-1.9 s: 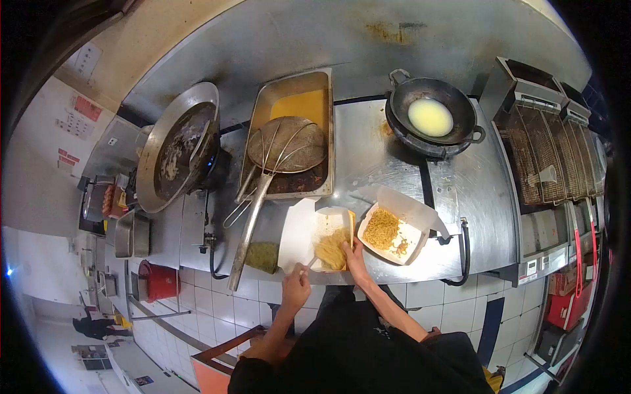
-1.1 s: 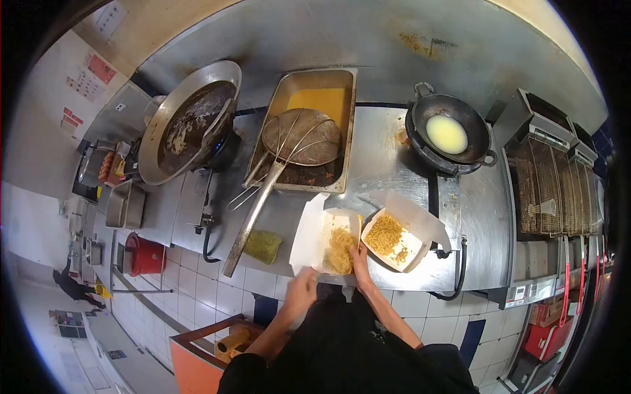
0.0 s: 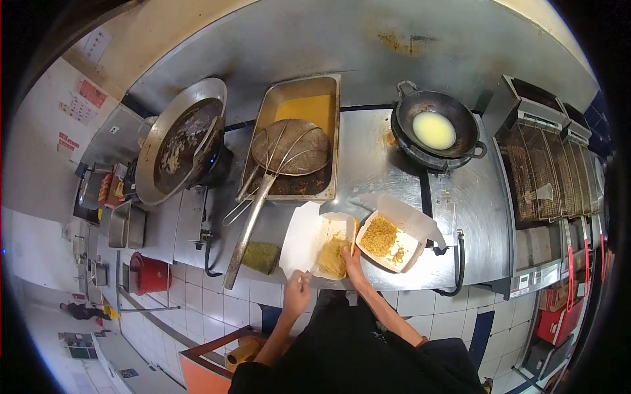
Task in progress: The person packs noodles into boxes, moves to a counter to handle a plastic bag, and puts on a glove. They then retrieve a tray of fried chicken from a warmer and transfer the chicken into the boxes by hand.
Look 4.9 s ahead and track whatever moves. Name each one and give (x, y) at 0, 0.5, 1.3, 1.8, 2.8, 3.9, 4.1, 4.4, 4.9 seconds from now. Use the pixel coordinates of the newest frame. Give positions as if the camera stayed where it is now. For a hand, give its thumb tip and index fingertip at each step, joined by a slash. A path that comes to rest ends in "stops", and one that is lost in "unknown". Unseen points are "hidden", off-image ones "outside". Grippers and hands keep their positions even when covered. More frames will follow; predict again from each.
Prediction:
metal fork: (310, 272) (316, 270) (325, 276) (317, 291) (326, 267) (368, 226) (410, 142) (412, 138) (420, 132)
left hand: (307, 277)/(307, 274) (313, 280)/(312, 277) (317, 280)/(318, 278) (310, 305)/(310, 302) (309, 285)/(309, 281) (339, 258)/(340, 255) (411, 146)/(407, 139) (414, 128)/(410, 118) (337, 304)/(340, 305)

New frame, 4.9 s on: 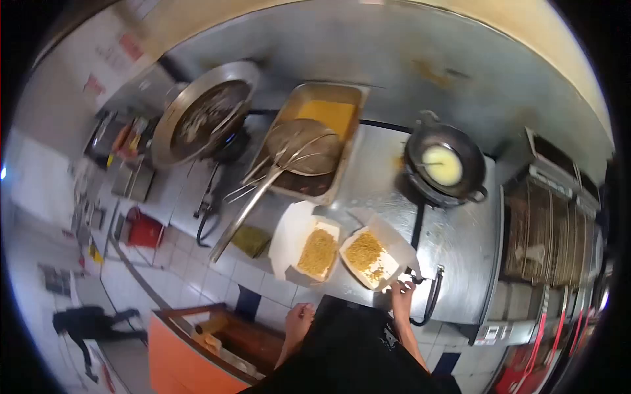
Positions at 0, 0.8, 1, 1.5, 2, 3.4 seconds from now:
left hand: (307, 302)/(310, 304) (311, 274)/(314, 277) (311, 274)/(312, 276) (312, 279)/(314, 280) (296, 281)/(294, 280) (287, 262)/(286, 264)
right hand: (395, 280)/(402, 280) (316, 274)/(320, 272) (314, 272)/(318, 271) (321, 273)/(323, 272) (311, 282)/(311, 278) (289, 268)/(294, 266)

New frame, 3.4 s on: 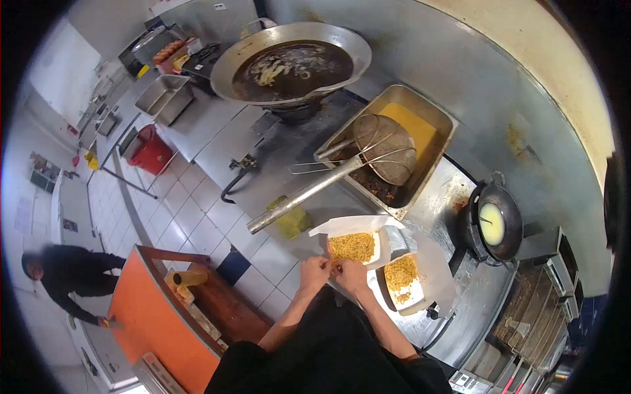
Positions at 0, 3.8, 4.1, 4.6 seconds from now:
white takeaway box of noodles: (353, 246) hidden (545, 379) (545, 379)

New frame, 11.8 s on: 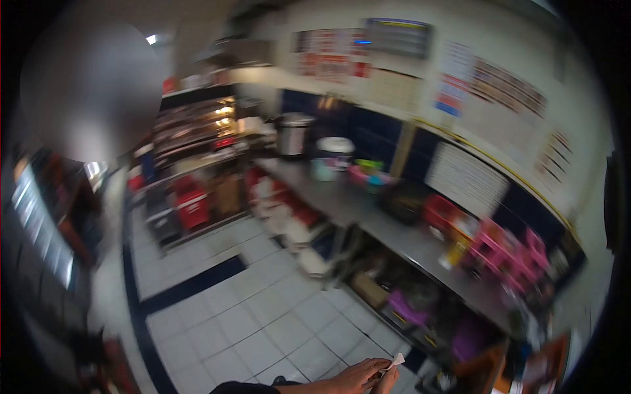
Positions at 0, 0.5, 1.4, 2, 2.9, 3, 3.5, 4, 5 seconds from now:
clear plastic glove: (395, 361) (251, 268) (216, 161) (220, 167) (280, 238) (297, 246) (394, 315) (474, 362) (493, 346)
left hand: (378, 378)/(390, 359) (248, 271)/(247, 263) (215, 161)/(216, 163) (220, 168)/(224, 169) (284, 237)/(282, 238) (303, 246)/(301, 250) (397, 311)/(392, 319) (480, 357)/(478, 360) (496, 347)/(497, 339)
right hand: (389, 361)/(379, 359) (262, 265)/(258, 267) (218, 159)/(219, 161) (221, 168)/(224, 169) (278, 237)/(284, 239) (295, 246)/(301, 249) (397, 317)/(394, 317) (474, 366)/(467, 367) (493, 344)/(494, 342)

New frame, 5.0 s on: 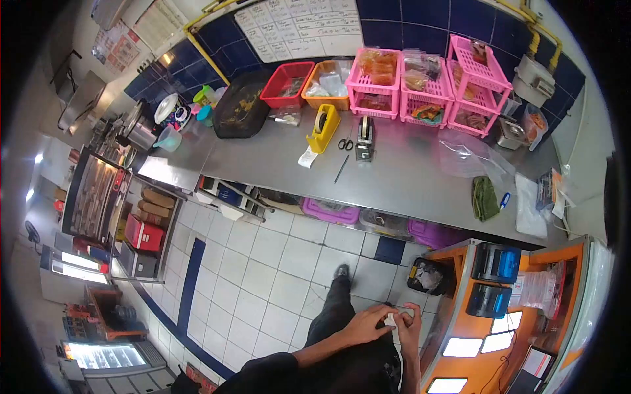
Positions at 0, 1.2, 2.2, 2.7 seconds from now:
clear plastic glove: (391, 319) (290, 188) (312, 146) (343, 117)
left hand: (392, 325)/(397, 308) (291, 189)/(292, 182) (308, 146)/(311, 144) (264, 153)/(268, 153)
right hand: (395, 312)/(404, 302) (292, 187)/(297, 178) (315, 149)/(316, 148) (340, 118)/(342, 113)

